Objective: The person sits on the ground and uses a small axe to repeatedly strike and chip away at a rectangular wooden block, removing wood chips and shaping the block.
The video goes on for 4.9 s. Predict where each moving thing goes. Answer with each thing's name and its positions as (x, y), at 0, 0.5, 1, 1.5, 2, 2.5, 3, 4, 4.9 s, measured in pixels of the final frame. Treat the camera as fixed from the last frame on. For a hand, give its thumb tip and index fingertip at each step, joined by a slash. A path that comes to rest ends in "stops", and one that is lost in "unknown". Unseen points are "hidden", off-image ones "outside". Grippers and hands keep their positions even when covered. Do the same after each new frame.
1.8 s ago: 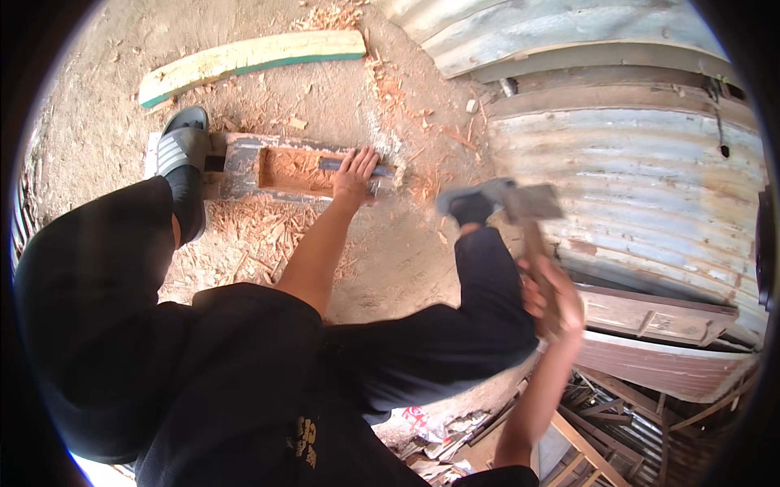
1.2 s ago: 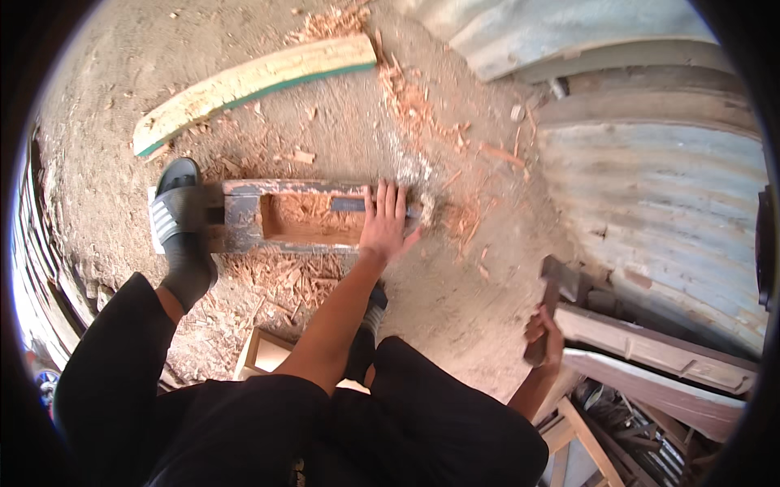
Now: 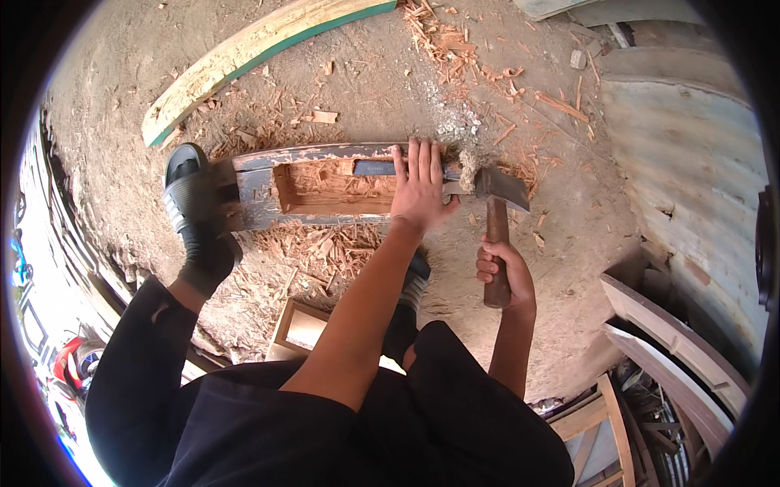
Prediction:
small axe with wooden handle: (497, 222) (563, 226) (612, 250) (509, 228) (474, 218) (611, 231) (563, 240) (551, 222) (468, 225)
steel chisel with frayed handle end: (414, 169) (415, 171) (411, 170) (406, 170) (401, 170) (407, 169) (401, 170) (400, 168) (390, 169)
right hand: (489, 244)/(484, 237) (537, 228)/(539, 230) (608, 247)/(609, 251) (499, 248)/(495, 243) (457, 245)/(457, 239) (610, 215)/(607, 216) (549, 260)/(547, 252) (517, 220)/(520, 227) (460, 249)/(457, 245)

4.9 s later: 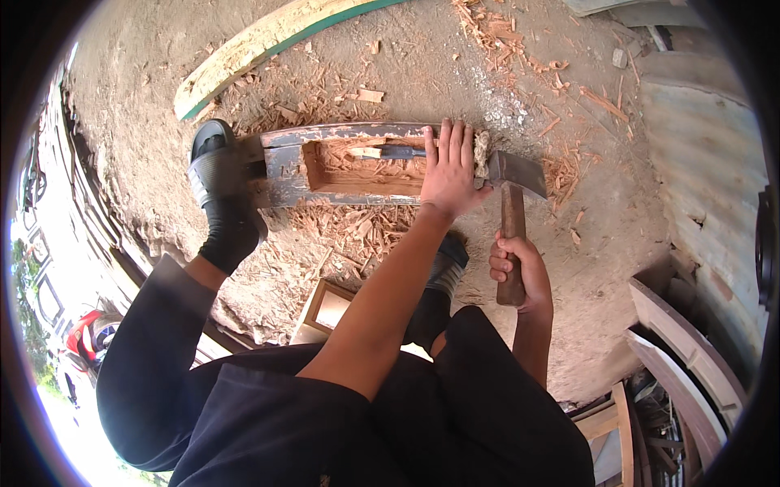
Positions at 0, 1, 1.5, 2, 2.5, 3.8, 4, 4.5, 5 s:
small axe with wooden handle: (513, 214) (629, 236) (520, 214) (506, 206) (654, 243) (530, 223) (639, 261) (491, 220) (516, 252)
steel chisel with frayed handle end: (435, 152) (428, 153) (425, 152) (424, 152) (423, 154) (421, 152) (417, 153) (414, 153) (413, 143)
left hand: (490, 182)/(465, 128) (466, 187)/(426, 122) (461, 187)/(420, 124) (461, 186)/(419, 123) (461, 184)/(420, 121) (456, 183)/(415, 120) (455, 184)/(414, 121) (452, 186)/(420, 124) (469, 154)/(443, 126)
right hand: (505, 238)/(500, 234) (620, 241)/(617, 240) (511, 242)/(508, 238) (485, 236)/(486, 236) (644, 234)/(642, 237) (526, 242)/(516, 248) (642, 263)/(631, 261) (481, 244)/(474, 246) (501, 266)/(497, 269)

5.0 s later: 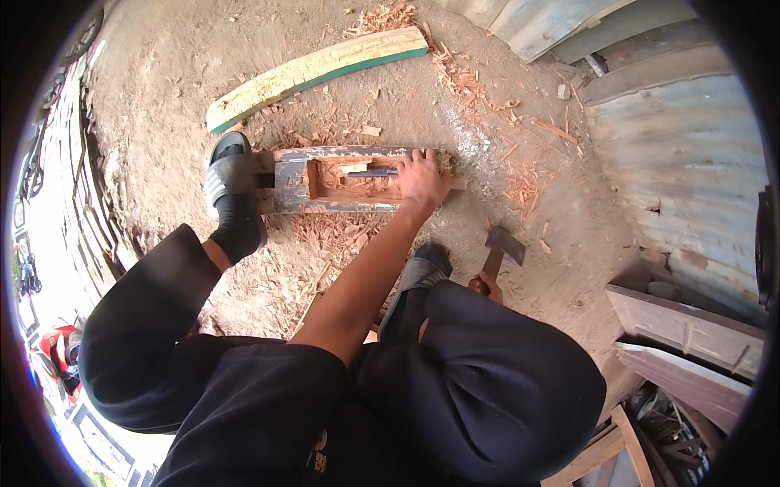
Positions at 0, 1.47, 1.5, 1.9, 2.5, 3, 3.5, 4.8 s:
small axe with wooden handle: (495, 259) hidden hidden (489, 264) (485, 268) (486, 269) (488, 263) (539, 218)
steel chisel with frayed handle end: (405, 168) (442, 168) (440, 171) (414, 168) (422, 175) (422, 164) (419, 165) (410, 168)
left hand: (449, 174)/(428, 155) (482, 180)/(460, 149) (483, 178)/(459, 147) (460, 177)/(441, 154) (464, 188)/(454, 170) (468, 169)/(454, 149) (470, 173)/(449, 147) (450, 193)/(437, 142)

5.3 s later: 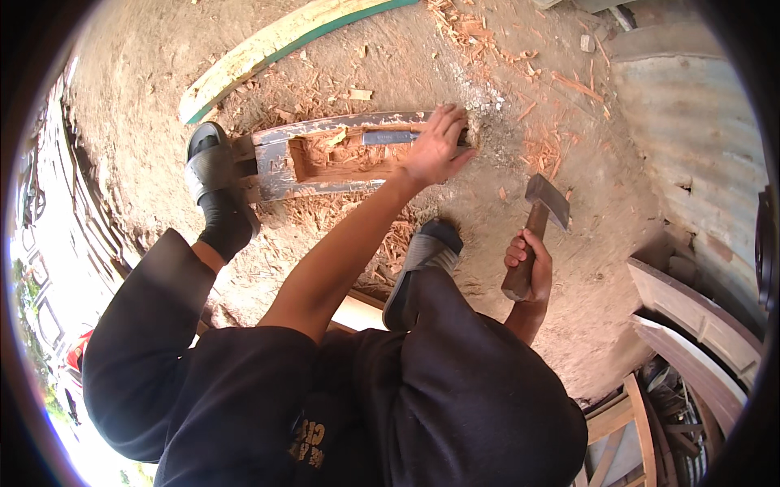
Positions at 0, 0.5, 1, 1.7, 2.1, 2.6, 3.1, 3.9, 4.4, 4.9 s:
small axe with wooden handle: (536, 224) (559, 212) (523, 222) hidden hidden hidden hidden (655, 442) (633, 365) (607, 283)
steel chisel with frayed handle end: (420, 136) (417, 144) (411, 144) (300, 105) (314, 138) (313, 144) (300, 135) (301, 134) (312, 117) (324, 121)
left hand: (477, 152)/(467, 119) (475, 163)/(460, 121) (467, 169)/(440, 125) (362, 106)/(339, 87) (352, 139)/(347, 127) (332, 138)/(334, 118) (346, 121)/(322, 128) (333, 103)/(328, 103) (351, 85)/(336, 68) (377, 100)/(360, 85)
right hand: (528, 231)/(524, 233) (550, 220)/(545, 221) (511, 235)/(507, 239) (454, 256)/(451, 258) (458, 199)/(454, 202) (421, 164)/(417, 166) (447, 217)/(442, 217) (645, 448)/(648, 431) (600, 395)/(592, 358) (566, 336)/(556, 302)

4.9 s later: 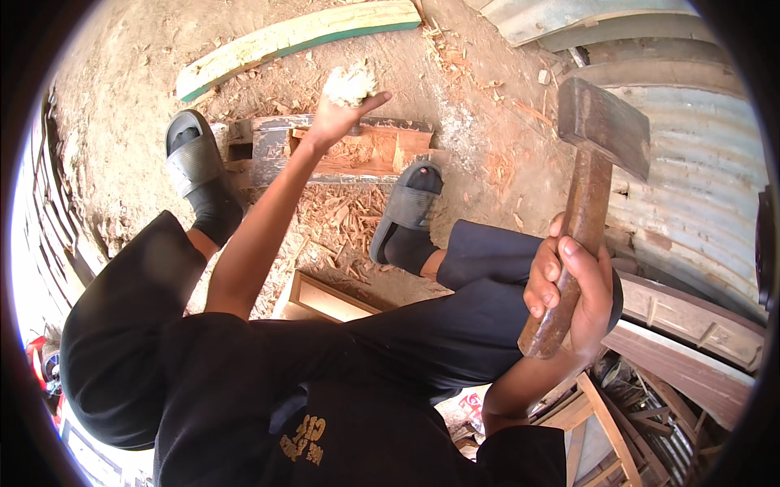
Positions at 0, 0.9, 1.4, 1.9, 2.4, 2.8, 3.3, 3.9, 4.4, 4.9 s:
small axe with wooden handle: (586, 201) (536, 206) (681, 104) (434, 113) (381, 124) (557, 177) (596, 187) (577, 211) (520, 195) (585, 58)
steel chisel with frayed handle end: (338, 112) (340, 118) (360, 118) (354, 108) (349, 104) (343, 106) (332, 91) (304, 101) (329, 108) (327, 108)
left hand: (391, 100)/(372, 87) (385, 104)/(372, 90) (395, 107)/(389, 86) (388, 96)/(378, 75) (390, 95)/(383, 75) (378, 90)/(368, 78) (352, 58)/(349, 63) (316, 76)/(303, 74) (361, 88)/(344, 72) (351, 91)/(348, 76)
right hand: (571, 234)/(556, 224) (503, 241)/(503, 233) (611, 153)/(564, 129) (413, 140)/(416, 154) (375, 165)/(396, 178) (557, 195)/(525, 221) (607, 210)/(559, 229) (584, 225)/(535, 238) (504, 227)/(484, 238) (446, 67)/(426, 91)

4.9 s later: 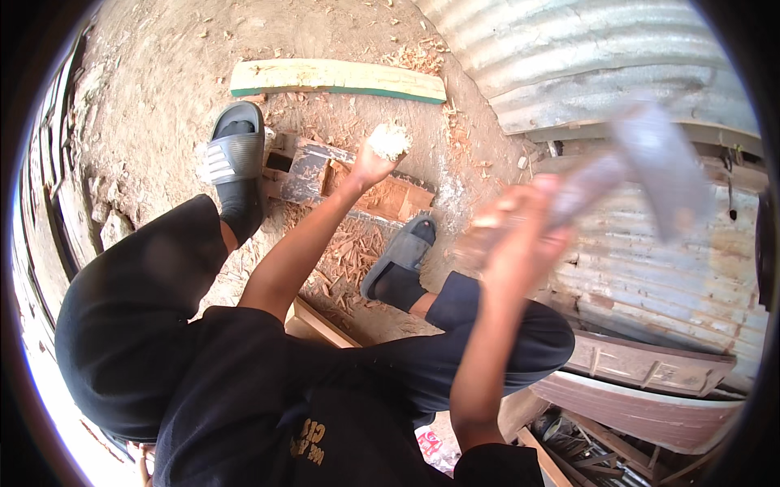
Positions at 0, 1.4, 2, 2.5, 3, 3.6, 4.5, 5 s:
small axe with wooden handle: (591, 189) (607, 255) (614, 262) (616, 268) (616, 280) (609, 290) (502, 254) (469, 250)
steel chisel with frayed handle end: (378, 155) (385, 145) (388, 142) (409, 158) (395, 148) (412, 200) (417, 191) (409, 196)
left hand: (403, 148)/(402, 135) (412, 144)/(410, 132) (417, 131)/(409, 137) (440, 156)/(429, 160) (416, 142)/(403, 154) (426, 217)/(428, 204) (437, 206)/(439, 193) (428, 212)/(435, 198)
right hand: (544, 179)/(522, 183) (610, 269)/(585, 276) (619, 289)/(588, 291) (623, 288)/(597, 288) (619, 292)/(600, 290) (613, 307)/(594, 307) (501, 257)/(487, 268) (460, 244)/(454, 254)

